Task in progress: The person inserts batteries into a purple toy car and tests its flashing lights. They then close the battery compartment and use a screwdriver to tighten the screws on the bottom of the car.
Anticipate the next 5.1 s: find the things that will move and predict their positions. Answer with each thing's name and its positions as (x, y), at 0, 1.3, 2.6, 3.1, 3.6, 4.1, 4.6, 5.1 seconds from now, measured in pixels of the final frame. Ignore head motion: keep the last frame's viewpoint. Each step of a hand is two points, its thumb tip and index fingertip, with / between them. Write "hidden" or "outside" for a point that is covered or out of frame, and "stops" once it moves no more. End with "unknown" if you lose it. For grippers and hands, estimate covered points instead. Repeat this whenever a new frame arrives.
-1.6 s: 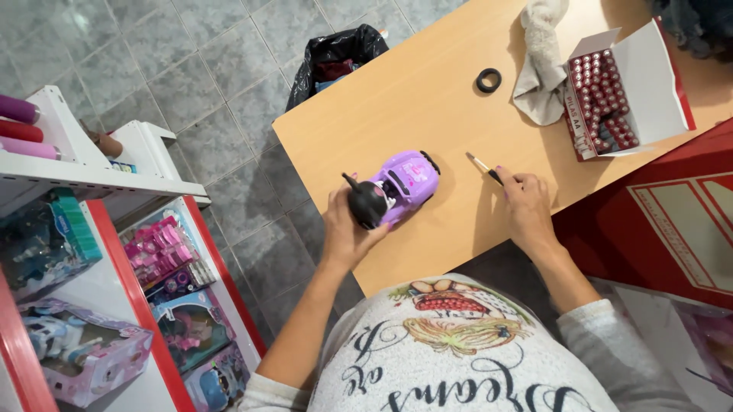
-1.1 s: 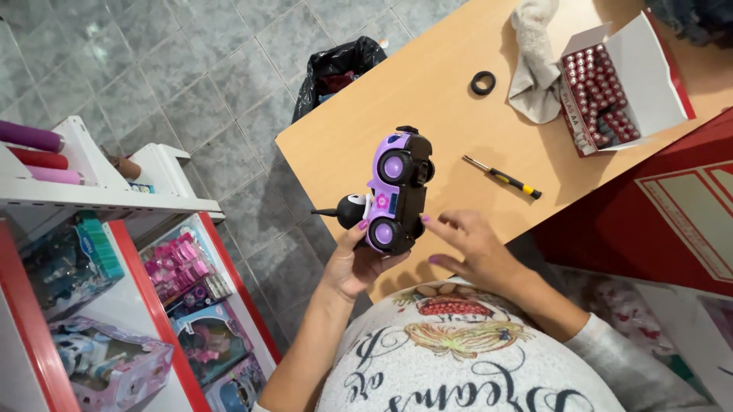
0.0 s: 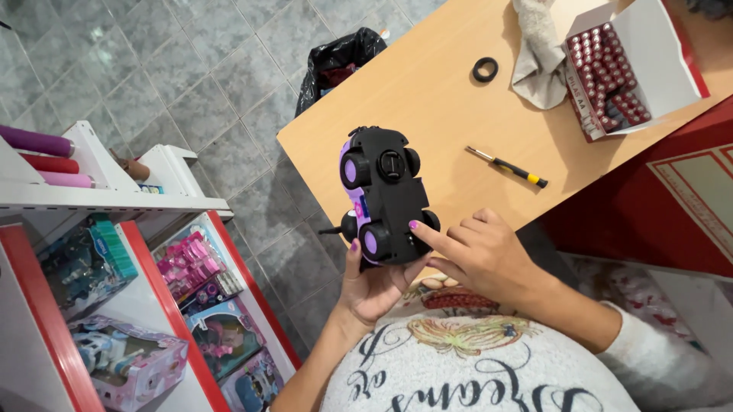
purple toy car: (385, 197) (370, 206) (376, 211) (375, 212) (382, 216) (379, 216) (385, 218) (392, 224)
yellow and black screwdriver: (507, 167) (503, 216) (472, 231) (469, 233) (472, 245) (459, 254) (472, 275) (481, 280)
black and white toy figure: (349, 227) (328, 248) (333, 252) (331, 253) (337, 255) (339, 258) (341, 257) (347, 259)
left hand: (352, 235)/(396, 215) (336, 259)/(413, 233) (344, 266)/(406, 250) (344, 267)/(409, 250) (350, 271)/(410, 258) (364, 276)/(407, 242) (374, 283)/(419, 251) (390, 296)/(418, 255)
right hand: (425, 256)/(411, 225) (528, 217)/(492, 179) (511, 238)/(474, 221) (505, 241)/(471, 220) (539, 250)/(473, 227) (499, 286)/(476, 236) (514, 265)/(504, 262) (496, 297)/(514, 263)

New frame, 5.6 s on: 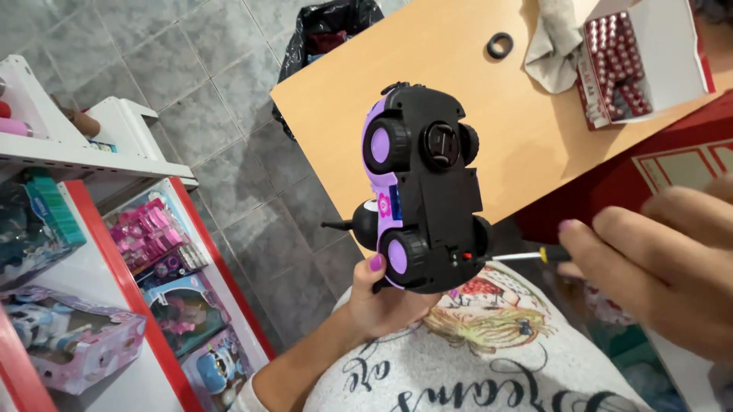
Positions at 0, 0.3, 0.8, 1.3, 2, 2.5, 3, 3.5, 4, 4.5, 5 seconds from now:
purple toy car: (424, 189) (422, 192) (421, 190) (413, 195) (391, 168) (409, 158) (428, 146) (427, 162) (443, 171) (452, 179) (461, 206)
yellow and black screwdriver: (551, 253) (546, 249) (536, 246) (530, 253) (584, 155) (529, 157) (537, 138) stops
black rubber ring: (499, 46) (499, 46) (499, 46) (499, 46) (499, 46) (499, 46) (499, 46) (498, 46) (490, 147) hidden hidden
black and white toy figure: (365, 224) (365, 225) (365, 224) (363, 229) (336, 201) (389, 171) (404, 159) (388, 165) (393, 181) (398, 185) (367, 96)
left hand: (383, 260)/(445, 223) (380, 260)/(449, 228) (380, 257)/(448, 225) (393, 269)/(442, 221) (397, 245)/(407, 201) (396, 213)/(367, 151) (416, 200)/(385, 145) (429, 201)/(394, 163) (414, 212)/(444, 194) (444, 235)/(460, 184) (448, 252)/(429, 192)
right hand: (584, 274)/(571, 222) (607, 246)/(555, 225) (558, 257)/(549, 221) (534, 243)/(585, 257) (588, 161)/(586, 154) (525, 178)/(522, 151) (507, 90)/(504, 62) (485, 59)/(477, 52) (477, 171)/(493, 133) (483, 177)/(493, 142) (362, 120)/(349, 89)

